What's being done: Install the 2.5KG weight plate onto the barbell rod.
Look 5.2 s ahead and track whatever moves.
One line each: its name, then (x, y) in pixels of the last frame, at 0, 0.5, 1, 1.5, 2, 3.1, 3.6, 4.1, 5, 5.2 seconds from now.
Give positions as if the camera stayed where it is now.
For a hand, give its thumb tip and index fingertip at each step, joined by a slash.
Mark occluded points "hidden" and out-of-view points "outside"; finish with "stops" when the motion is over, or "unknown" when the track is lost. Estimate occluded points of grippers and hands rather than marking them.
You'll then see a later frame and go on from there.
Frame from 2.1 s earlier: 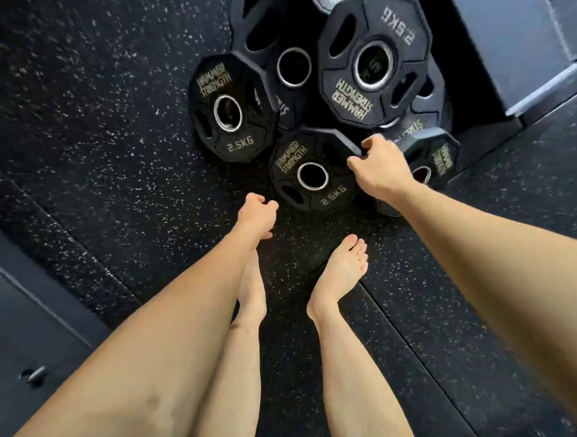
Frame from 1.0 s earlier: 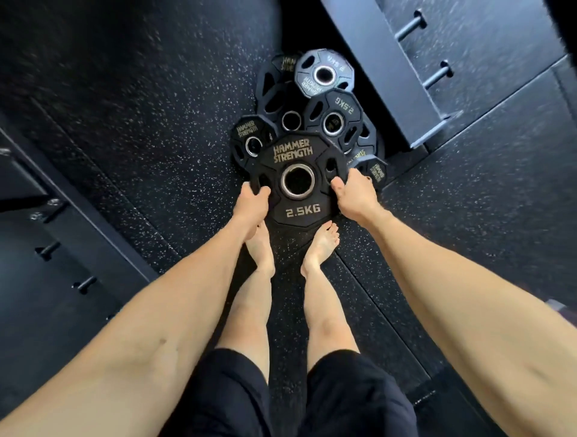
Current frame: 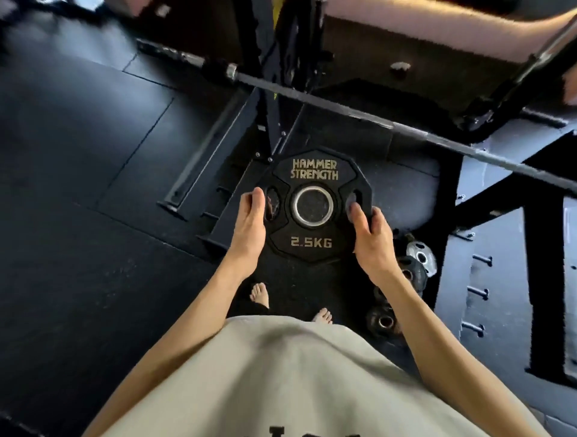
black 2.5KG Hammer Strength weight plate: (313, 205) outside outside outside outside outside outside outside outside outside
left hand: (250, 187)/(263, 194) outside outside outside outside outside outside outside outside outside
right hand: (345, 201)/(342, 209) (8, 216)/(43, 240) outside outside outside outside outside outside outside outside

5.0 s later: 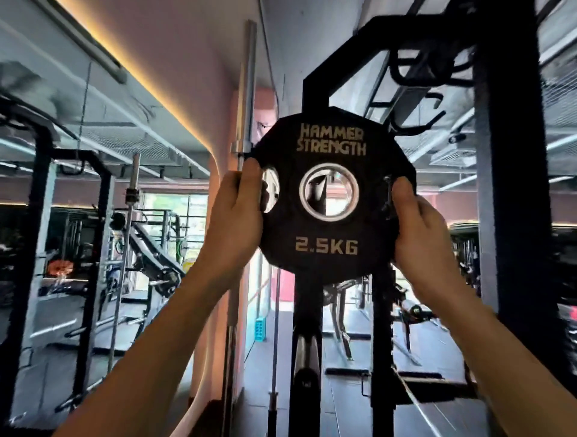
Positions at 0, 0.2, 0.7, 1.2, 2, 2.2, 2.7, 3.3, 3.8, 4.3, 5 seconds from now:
black 2.5KG Hammer Strength weight plate: (329, 192) (328, 159) (315, 173) (313, 192) (313, 194) (313, 194) hidden hidden hidden hidden hidden
left hand: (252, 154)/(264, 185) (259, 129)/(273, 156) (269, 151)/(277, 172) (278, 175)/(285, 184) (282, 217)/(282, 217) (285, 266)/(282, 269) outside outside unknown
right hand: (398, 174)/(371, 204) (388, 144)/(364, 173) (356, 162)/(345, 183) (343, 183)/(335, 200) (339, 216)/(339, 225) (336, 262)/(337, 270) outside unknown

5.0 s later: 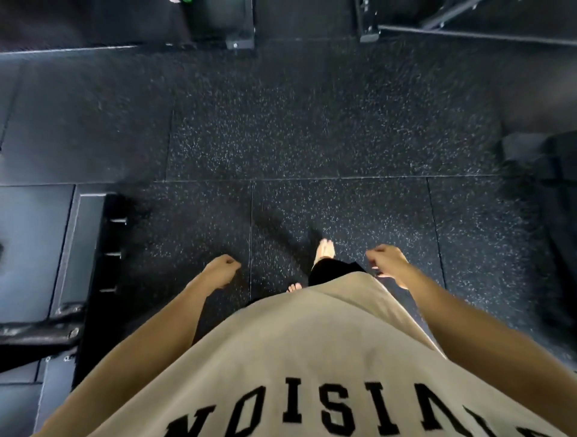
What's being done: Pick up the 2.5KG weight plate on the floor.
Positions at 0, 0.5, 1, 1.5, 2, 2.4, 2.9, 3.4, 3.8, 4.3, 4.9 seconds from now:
left hand: (237, 258)/(238, 264) (205, 158)/(207, 168) (135, 96)/(141, 106) (48, 62)/(59, 73) outside outside outside outside outside outside outside
right hand: (365, 250)/(367, 256) (315, 108)/(315, 107) (202, 24)/(206, 27) outside outside outside outside outside outside outside outside

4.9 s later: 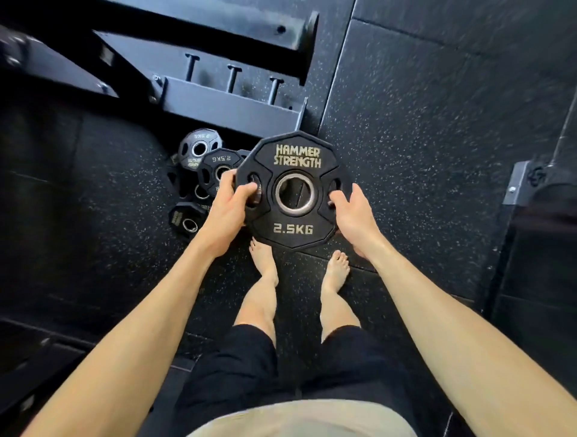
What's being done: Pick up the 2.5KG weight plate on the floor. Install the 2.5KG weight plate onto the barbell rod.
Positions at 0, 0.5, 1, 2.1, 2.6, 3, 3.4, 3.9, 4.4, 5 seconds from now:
black 2.5KG Hammer Strength weight plate: (295, 192) (185, 225) outside outside outside outside outside outside outside outside
left hand: (251, 183)/(254, 174) outside/(23, 250) unknown
right hand: (337, 189)/(342, 180) (358, 110)/(322, 183) unknown

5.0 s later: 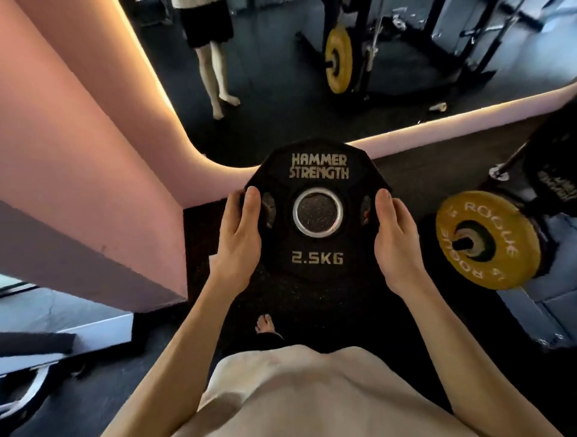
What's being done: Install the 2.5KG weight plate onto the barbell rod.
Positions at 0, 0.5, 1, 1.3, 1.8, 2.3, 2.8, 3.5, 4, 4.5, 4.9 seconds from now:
black 2.5KG Hammer Strength weight plate: (317, 213) (410, 81) outside outside hidden hidden hidden hidden hidden hidden hidden
left hand: (253, 189)/(269, 189) (383, 50)/(384, 73) outside outside unknown
right hand: (379, 190)/(362, 209) (495, 83)/(464, 117) outside unknown

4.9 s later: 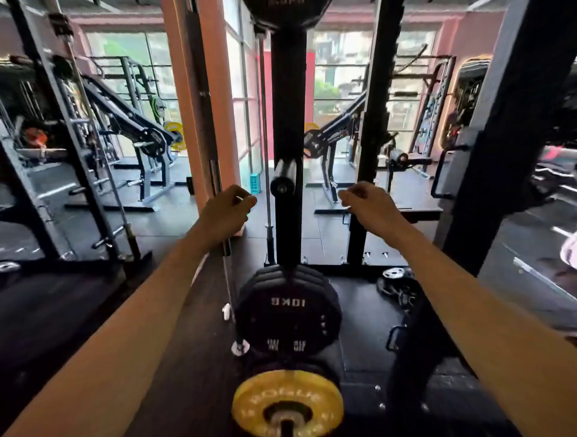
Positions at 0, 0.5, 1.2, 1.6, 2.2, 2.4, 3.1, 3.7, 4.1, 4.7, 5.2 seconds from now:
left hand: (255, 204)/(252, 209) (241, 404)/(239, 408) outside outside outside outside outside outside outside outside (525, 253)/(526, 256)
right hand: (338, 198)/(342, 206) (326, 398)/(331, 407) outside unknown

